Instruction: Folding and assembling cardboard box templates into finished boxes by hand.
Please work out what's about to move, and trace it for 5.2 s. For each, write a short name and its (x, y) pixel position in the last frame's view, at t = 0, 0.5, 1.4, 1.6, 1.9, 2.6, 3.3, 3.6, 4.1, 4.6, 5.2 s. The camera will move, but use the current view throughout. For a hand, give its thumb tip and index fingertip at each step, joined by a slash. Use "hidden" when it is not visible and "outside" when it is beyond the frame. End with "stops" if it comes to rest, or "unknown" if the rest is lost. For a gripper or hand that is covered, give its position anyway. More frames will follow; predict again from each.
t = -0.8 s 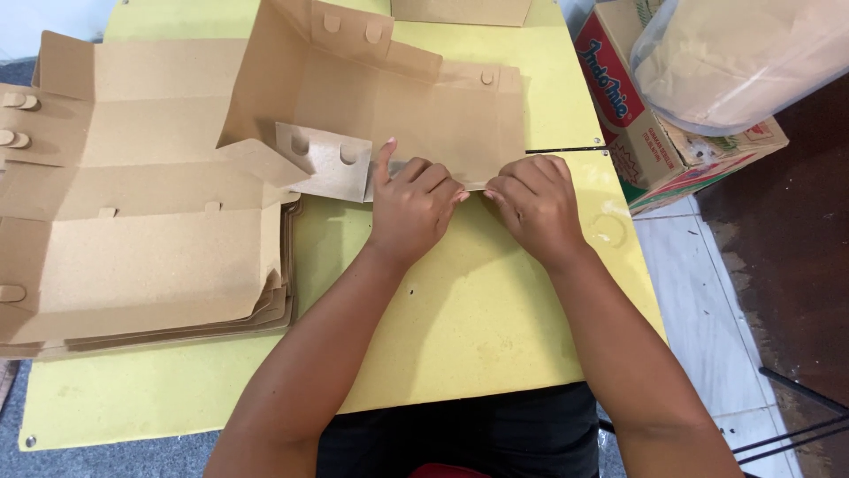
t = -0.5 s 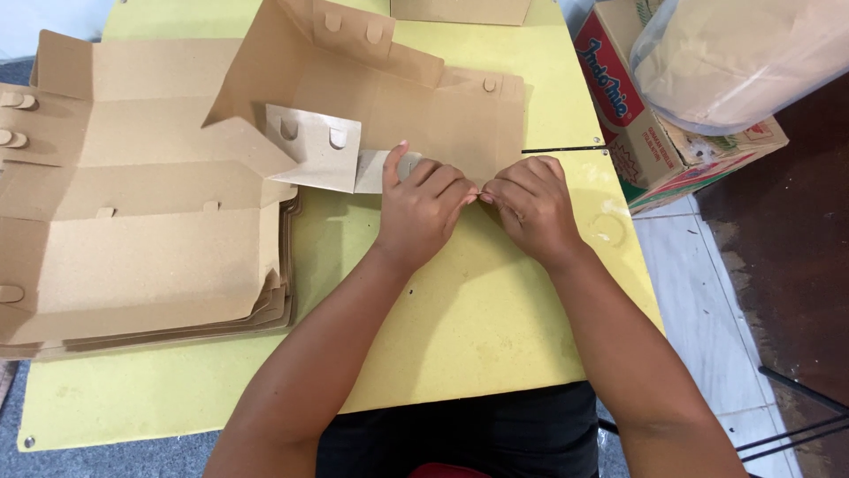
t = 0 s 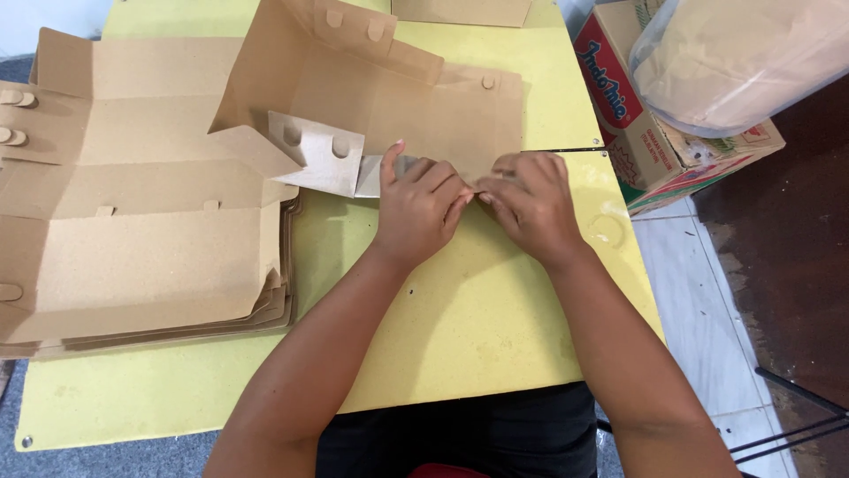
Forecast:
brown cardboard box template: (375, 114) (362, 99) (415, 110) (435, 121) (441, 124) (455, 130) (484, 133) (499, 121) (501, 127) (503, 130) (494, 128)
left hand: (470, 190)/(463, 194) (462, 177)/(452, 186) (452, 172)/(444, 175) (467, 185)/(454, 180) (470, 186)/(447, 191) (473, 191)/(465, 186) (462, 180)/(445, 191) (444, 179)/(431, 170) (445, 185)/(433, 188) (455, 203)/(440, 204) (447, 192)/(434, 192)
right hand: (483, 189)/(481, 187) (497, 183)/(503, 186) (499, 176)/(506, 176) (478, 182)/(480, 192) (483, 185)/(488, 193) (488, 190)/(487, 201) (466, 195)/(472, 200) (493, 178)/(495, 181) (477, 190)/(478, 195) (470, 198)/(472, 205) (476, 190)/(478, 195)

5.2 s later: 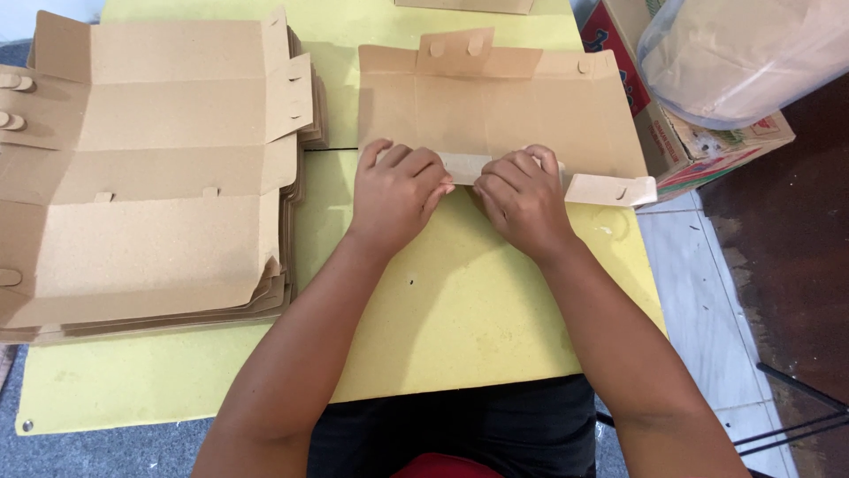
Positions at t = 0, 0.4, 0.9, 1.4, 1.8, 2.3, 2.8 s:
brown cardboard box template: (499, 117) (502, 110) (532, 118) (541, 124) (529, 126) (463, 86) (462, 87)
left hand: (450, 183)/(437, 182) (428, 174)/(414, 176) (448, 185)/(441, 186) (450, 192)/(441, 192) (454, 189)/(444, 186) (449, 169)/(445, 167) (457, 166)/(446, 130)

